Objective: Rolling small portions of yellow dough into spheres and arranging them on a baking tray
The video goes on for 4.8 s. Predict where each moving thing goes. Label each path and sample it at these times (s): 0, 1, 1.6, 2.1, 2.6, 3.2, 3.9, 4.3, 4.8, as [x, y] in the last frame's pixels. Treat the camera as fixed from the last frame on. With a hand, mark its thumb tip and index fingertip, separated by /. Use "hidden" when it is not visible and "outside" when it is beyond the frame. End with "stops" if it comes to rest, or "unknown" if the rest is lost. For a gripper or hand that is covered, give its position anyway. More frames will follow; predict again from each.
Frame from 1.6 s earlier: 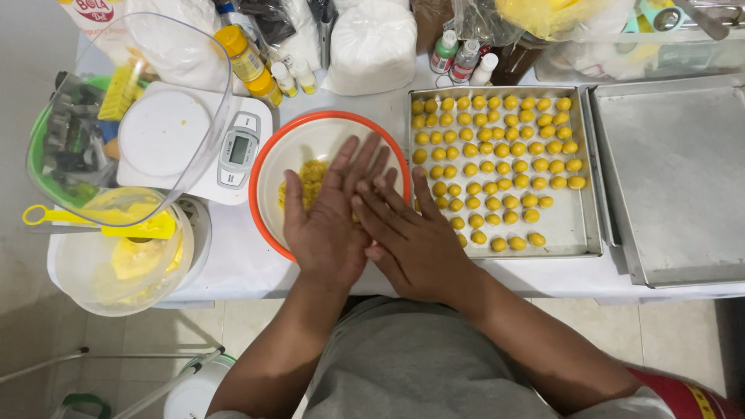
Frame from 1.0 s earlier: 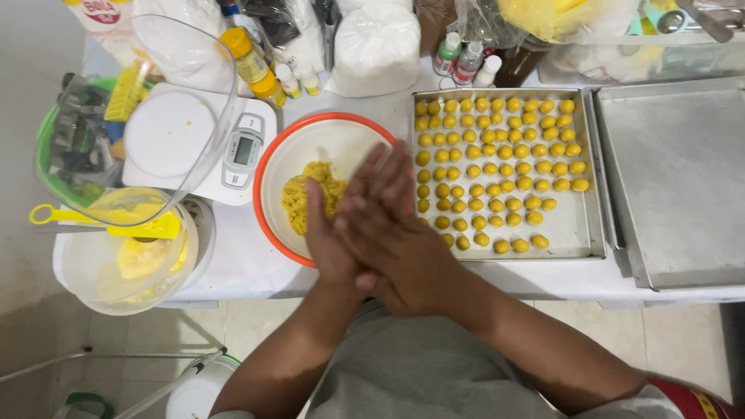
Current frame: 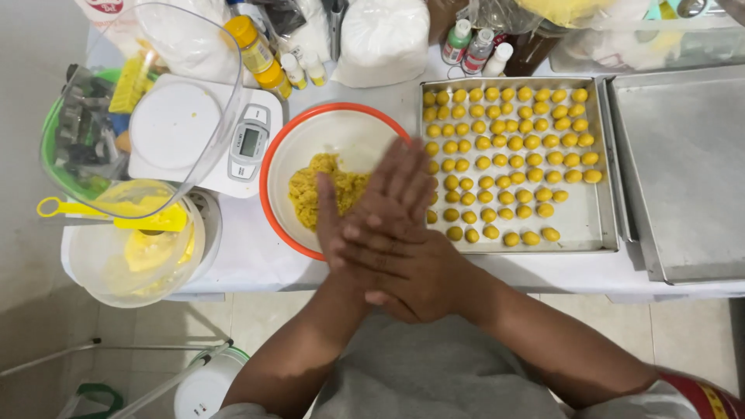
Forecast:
small yellow dough ball: [362, 219] [359, 238] [374, 214] [433, 210] [499, 207] [564, 211] stops
left hand: [321, 171]/[401, 138] [298, 169]/[377, 119] [313, 174]/[387, 136] [323, 175]/[393, 140] [299, 169]/[367, 145] [348, 171]/[346, 158] [346, 195]/[351, 168] [357, 189]/[345, 191] [340, 183]/[377, 171]
right hand: [366, 294]/[335, 261] [377, 289]/[339, 265] [419, 234]/[388, 198] [392, 243]/[378, 222] [498, 220]/[500, 215] [562, 219]/[569, 214] [593, 207]/[593, 195] [580, 205]/[575, 198] [573, 215]/[568, 207]

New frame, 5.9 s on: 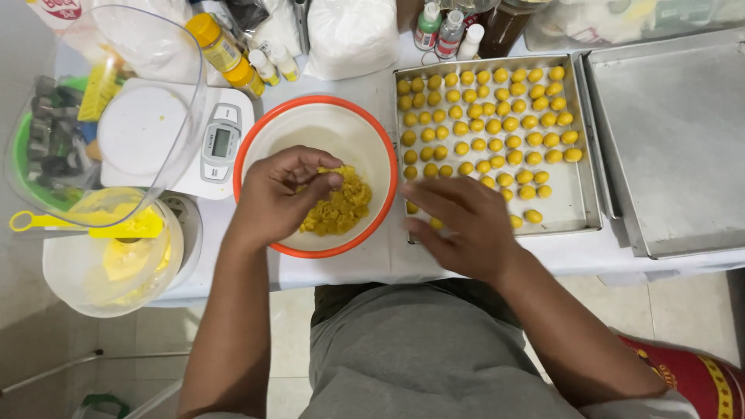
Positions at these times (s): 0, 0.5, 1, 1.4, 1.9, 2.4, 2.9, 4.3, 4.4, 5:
small yellow dough ball: [327, 172] [319, 177] [308, 169] hidden hidden hidden hidden hidden [331, 221] [342, 202]
left hand: [336, 181]/[337, 163] [314, 165]/[312, 151] [297, 175]/[302, 135] [272, 164]/[328, 131] [261, 167]/[325, 126] [288, 167]/[340, 131] [287, 166]/[356, 138] [265, 175]/[345, 129] [238, 180]/[311, 123] [240, 176]/[312, 121]
right hand: [409, 216]/[403, 188] [348, 177]/[338, 168] [325, 173]/[304, 161] [312, 222]/[286, 170] [321, 226]/[303, 173] [330, 221]/[310, 171] [336, 220]/[310, 171] [345, 253]/[315, 220] [357, 243]/[329, 209] [368, 226]/[345, 190]

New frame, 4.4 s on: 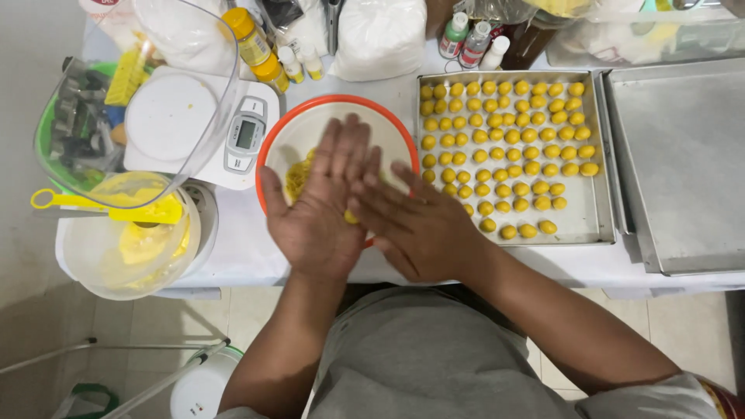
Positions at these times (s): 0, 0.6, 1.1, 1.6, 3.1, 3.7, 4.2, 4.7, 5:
small yellow dough ball: [352, 215] [363, 198] [380, 216] [559, 191] [565, 223] stops
left hand: [264, 168]/[339, 119] [266, 165]/[339, 117] [293, 168]/[367, 123] [300, 140]/[292, 100] [317, 140]/[308, 110] [329, 147]/[340, 129] [342, 186]/[330, 189] [347, 172]/[342, 176] [370, 167]/[350, 165]
right hand: [376, 239]/[351, 203] [387, 223]/[367, 186] [379, 219]/[382, 213] [559, 205]/[568, 184] [570, 222]/[570, 229] [573, 206]/[564, 182] [599, 185]/[596, 169] [591, 188]/[589, 172] [592, 191]/[591, 174]

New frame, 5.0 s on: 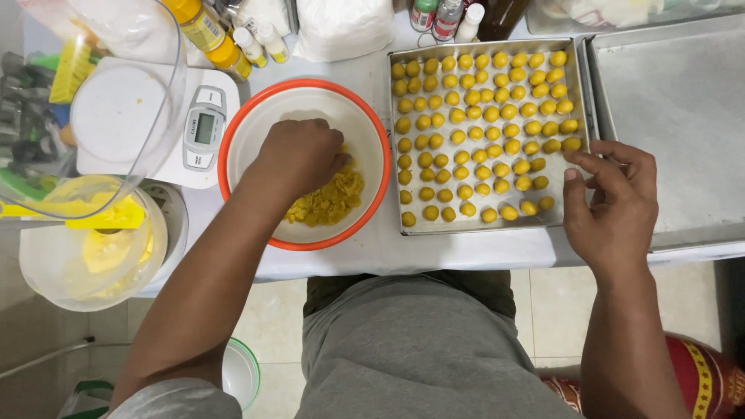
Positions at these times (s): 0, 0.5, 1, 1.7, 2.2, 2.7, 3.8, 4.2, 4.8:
small yellow dough ball: hidden hidden [386, 213] [390, 194] [376, 187] [363, 181] hidden hidden hidden
left hand: [344, 155]/[323, 154] [341, 151]/[328, 146] [382, 205]/[386, 205] [389, 196]/[393, 174] [362, 178]/[363, 171] [359, 180]/[357, 181] [274, 178]/[341, 132] [254, 177]/[333, 121] [253, 169]/[322, 114]
right hand: [574, 171]/[572, 153] [560, 184]/[555, 170] [443, 247]/[446, 221] [398, 200]/[391, 178] [352, 181]/[345, 155] [353, 182]/[344, 171] [307, 266]/[285, 188] [339, 242]/[321, 181] [328, 301]/[294, 258]

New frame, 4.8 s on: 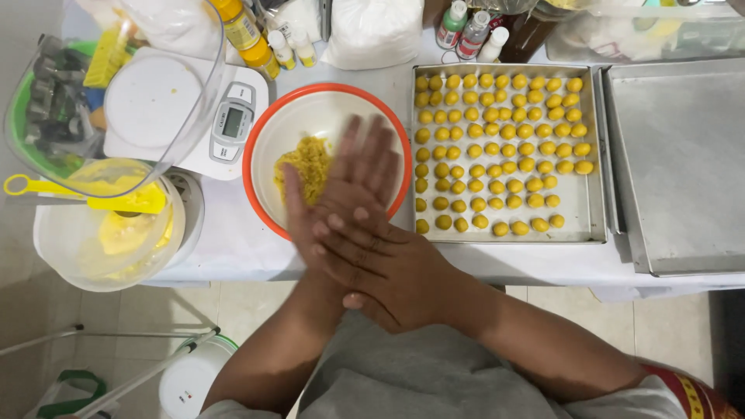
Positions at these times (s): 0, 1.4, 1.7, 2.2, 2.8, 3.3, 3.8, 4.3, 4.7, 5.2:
small yellow dough ball: hidden [358, 224] [378, 209] hidden hidden hidden [397, 208] [383, 211] [392, 225] [562, 175]
left hand: [282, 163]/[352, 117] [284, 135]/[371, 86] [320, 145]/[408, 122] [361, 160]/[444, 139] [345, 161]/[422, 127] [326, 145]/[395, 110] [337, 155]/[406, 128] [319, 160]/[394, 128] [335, 160]/[403, 125] [333, 149]/[370, 142]
right hand: [345, 297]/[316, 252] [392, 297]/[353, 263] [451, 211]/[420, 169] [363, 267]/[342, 173] [376, 257]/[356, 169] [365, 296]/[355, 226] [411, 222]/[408, 157] [422, 216]/[408, 188] [400, 239]/[398, 228] [559, 183]/[569, 171]

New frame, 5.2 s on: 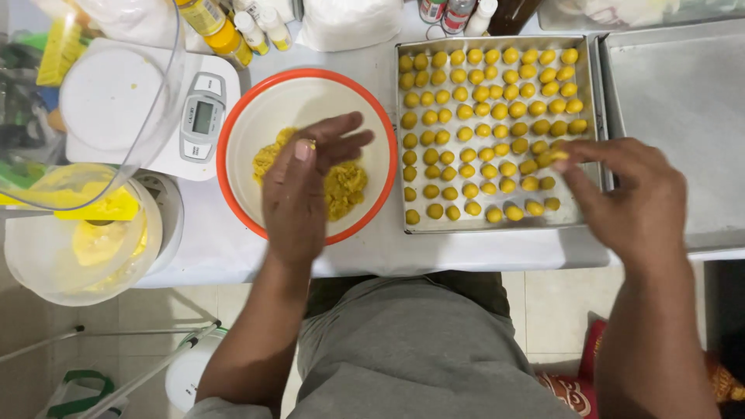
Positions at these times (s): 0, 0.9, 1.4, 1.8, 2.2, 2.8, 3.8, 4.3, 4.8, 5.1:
small yellow dough portion: hidden hidden hidden hidden hidden hidden [353, 200] [350, 184] hidden hidden
left hand: [306, 145]/[348, 133] [299, 136]/[305, 120] [284, 139]/[286, 121] [304, 185]/[303, 155] [300, 183]/[301, 180] [348, 185]/[347, 176] [346, 207]/[342, 191] [318, 190]/[326, 159] [262, 133]/[333, 104] [255, 135]/[312, 106]
right hand: [555, 165]/[565, 152] [573, 166]/[573, 164] [557, 169]/[549, 160] [467, 216]/[472, 228] [461, 228]/[465, 236] [440, 253]/[445, 259] [349, 204]/[343, 196] [350, 189]/[343, 171] [308, 233]/[295, 186] [318, 227]/[297, 202]

